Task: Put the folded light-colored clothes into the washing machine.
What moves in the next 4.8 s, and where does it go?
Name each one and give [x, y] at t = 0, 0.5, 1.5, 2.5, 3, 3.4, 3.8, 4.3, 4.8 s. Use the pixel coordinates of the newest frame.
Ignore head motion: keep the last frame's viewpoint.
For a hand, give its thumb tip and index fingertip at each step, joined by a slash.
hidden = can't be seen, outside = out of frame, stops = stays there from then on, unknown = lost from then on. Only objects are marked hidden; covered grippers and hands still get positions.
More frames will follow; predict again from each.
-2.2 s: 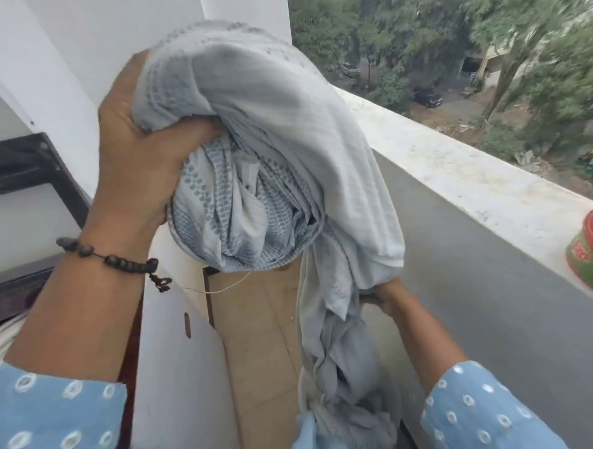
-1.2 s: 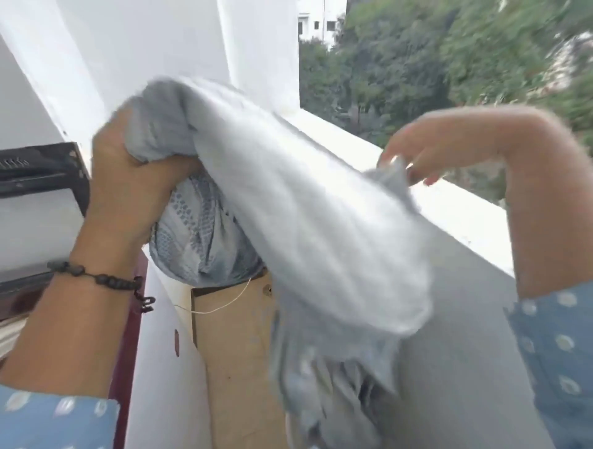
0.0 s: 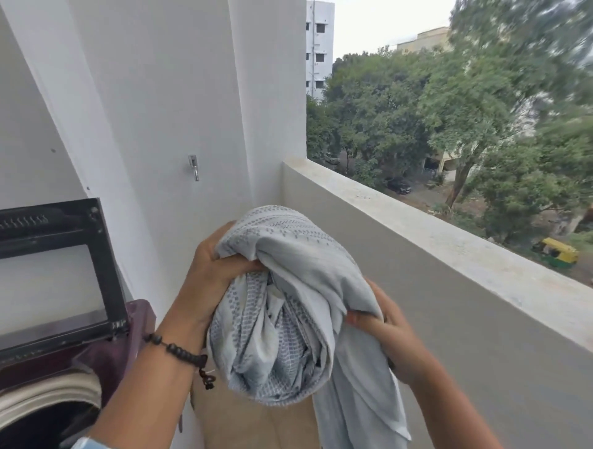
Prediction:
light grey patterned cloth: [292, 305] [284, 300] [295, 320] [336, 340] [354, 319] [346, 282] [365, 300] [409, 362] [381, 306]
left hand: [272, 269]/[270, 233] [258, 267]/[244, 241] [287, 285]/[259, 213] [291, 343]/[270, 231] [346, 288]/[313, 226] [304, 246]/[264, 214] [339, 301]/[279, 239] [410, 342]/[383, 261] [352, 281]/[295, 233]
right hand: [343, 323]/[335, 284] [301, 344]/[320, 297] [315, 345]/[329, 274] [344, 312]/[329, 287] [374, 314]/[375, 240] [391, 353]/[368, 304] [397, 306]/[405, 257] [388, 330]/[370, 268] [445, 351]/[402, 300]

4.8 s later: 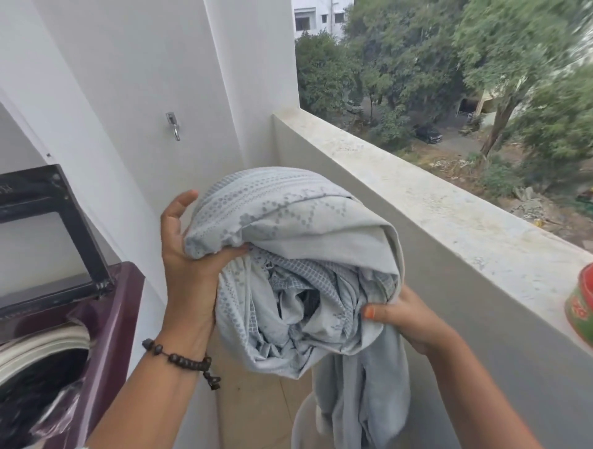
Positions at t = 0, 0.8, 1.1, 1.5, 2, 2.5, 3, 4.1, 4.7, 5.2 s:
light grey patterned cloth: [301, 273] [311, 330] [308, 318] [293, 275] [309, 301] [315, 342] [291, 287] [315, 317] [290, 290] [313, 311]
left hand: [257, 247]/[202, 195] [315, 321]/[294, 217] [287, 276]/[265, 231] [232, 231]/[208, 212] [256, 346]/[215, 234] [299, 299]/[278, 255] [247, 259]/[219, 227] [287, 286]/[274, 238] [236, 263]/[216, 228] [304, 370]/[252, 256]
right hand: [360, 322]/[347, 263] [311, 279]/[298, 246] [316, 316]/[315, 212] [347, 328]/[342, 278] [343, 264]/[343, 233] [304, 302]/[295, 241] [322, 306]/[352, 221] [307, 295]/[316, 211] [340, 285]/[336, 238] [321, 300]/[290, 263]

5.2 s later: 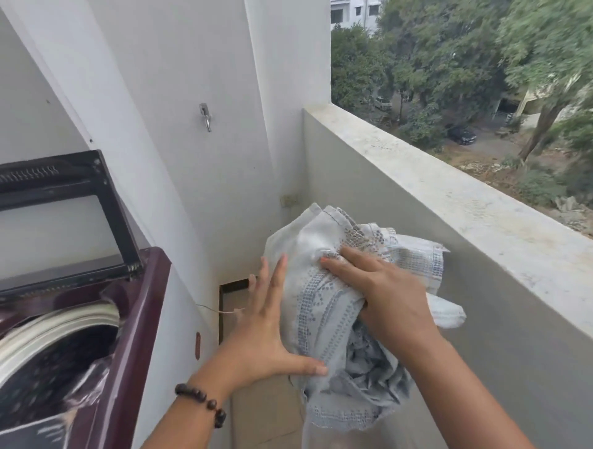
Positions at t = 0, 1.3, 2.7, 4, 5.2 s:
light grey patterned cloth: [343, 315] [74, 290] [19, 378] [37, 383] [37, 383]
left hand: [331, 375]/[283, 254] [102, 301]/[60, 248] [18, 392]/[32, 355] [70, 357]/[60, 335] [109, 329]/[101, 309]
right hand: [350, 304]/[321, 263] [192, 288]/[163, 260] [94, 347]/[92, 348] [59, 350]/[86, 323] [129, 326]/[150, 295]

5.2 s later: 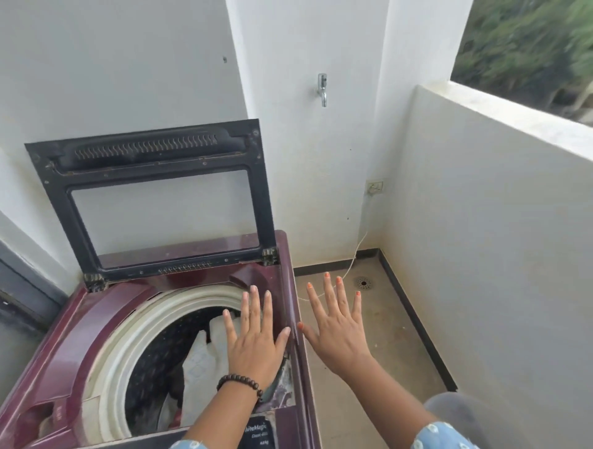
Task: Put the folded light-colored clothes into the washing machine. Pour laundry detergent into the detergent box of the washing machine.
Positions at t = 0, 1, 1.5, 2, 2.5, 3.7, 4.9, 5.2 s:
red and green detergent tub: hidden outside outside outside outside outside [330, 311] [260, 327]
metal spoon: hidden outside outside outside hidden outside [362, 297] [293, 323]
left hand: [282, 321]/[261, 297] [553, 332]/[518, 297] outside outside outside outside [317, 297]/[317, 297] [256, 308]/[259, 306]
right hand: [301, 320]/[313, 287] [592, 341]/outside outside unknown

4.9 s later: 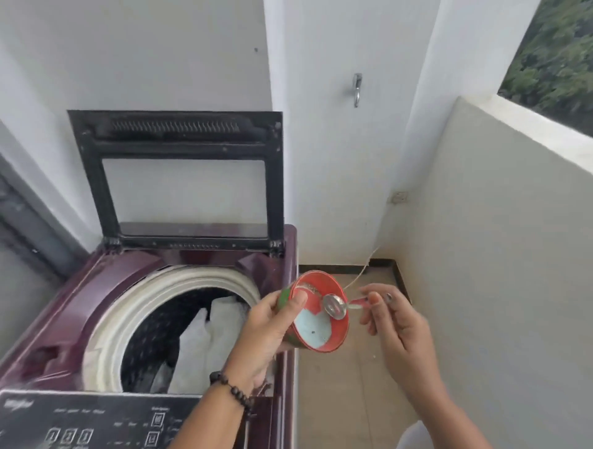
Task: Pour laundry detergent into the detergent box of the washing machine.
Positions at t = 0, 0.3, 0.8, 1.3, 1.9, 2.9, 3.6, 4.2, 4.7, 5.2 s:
red and green detergent tub: [315, 312] [246, 315] [204, 317] [200, 334] [227, 362] [182, 335] [200, 335] [202, 337] [202, 331] [184, 324]
metal spoon: [350, 305] [279, 317] [253, 328] [244, 327] [264, 341] [267, 348] [238, 360] [235, 364] [210, 346] [201, 334]
left hand: [305, 296]/[308, 296] [245, 296]/[251, 294] [202, 304]/[217, 302] [186, 318]/[206, 321] [205, 346]/[224, 346] [175, 319]/[193, 323] [204, 323]/[210, 327] [207, 324]/[213, 328] [203, 314]/[210, 321] [181, 311]/[204, 304]
right hand: [374, 295]/[359, 296] [308, 303]/[289, 313] [273, 318]/[256, 322] [271, 312]/[256, 317] [294, 319]/[278, 331] [303, 353]/[286, 351] [255, 374]/[240, 368] [231, 381]/[231, 375] [211, 367]/[212, 356] [203, 348]/[202, 340]

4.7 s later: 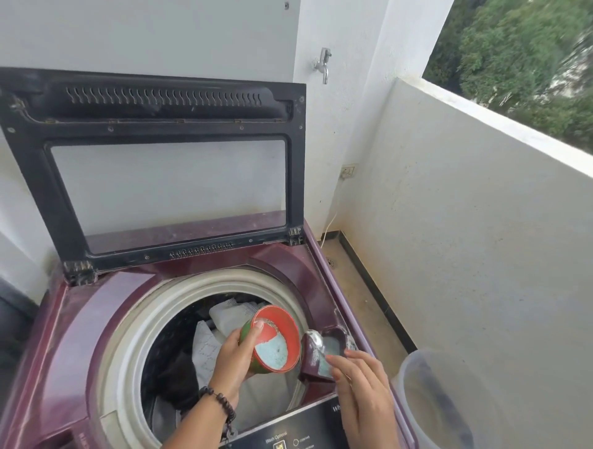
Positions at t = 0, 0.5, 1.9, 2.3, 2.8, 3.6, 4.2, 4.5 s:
metal spoon: [321, 349] [294, 341] [299, 338] [307, 338] [312, 332] [319, 333] [346, 344] [337, 351]
left hand: [261, 321]/[261, 328] [264, 323]/[265, 310] [246, 310]/[263, 315] [247, 311]/[264, 318] [246, 312]/[264, 318] [251, 313]/[273, 320] [254, 315]/[266, 324] [252, 314]/[264, 323]
right hand: [337, 369]/[325, 358] [307, 355]/[295, 347] [330, 340]/[312, 336] [335, 332]/[319, 334] [343, 332]/[328, 329] [349, 328]/[336, 327] [373, 346]/[358, 345] [350, 366]/[339, 360]

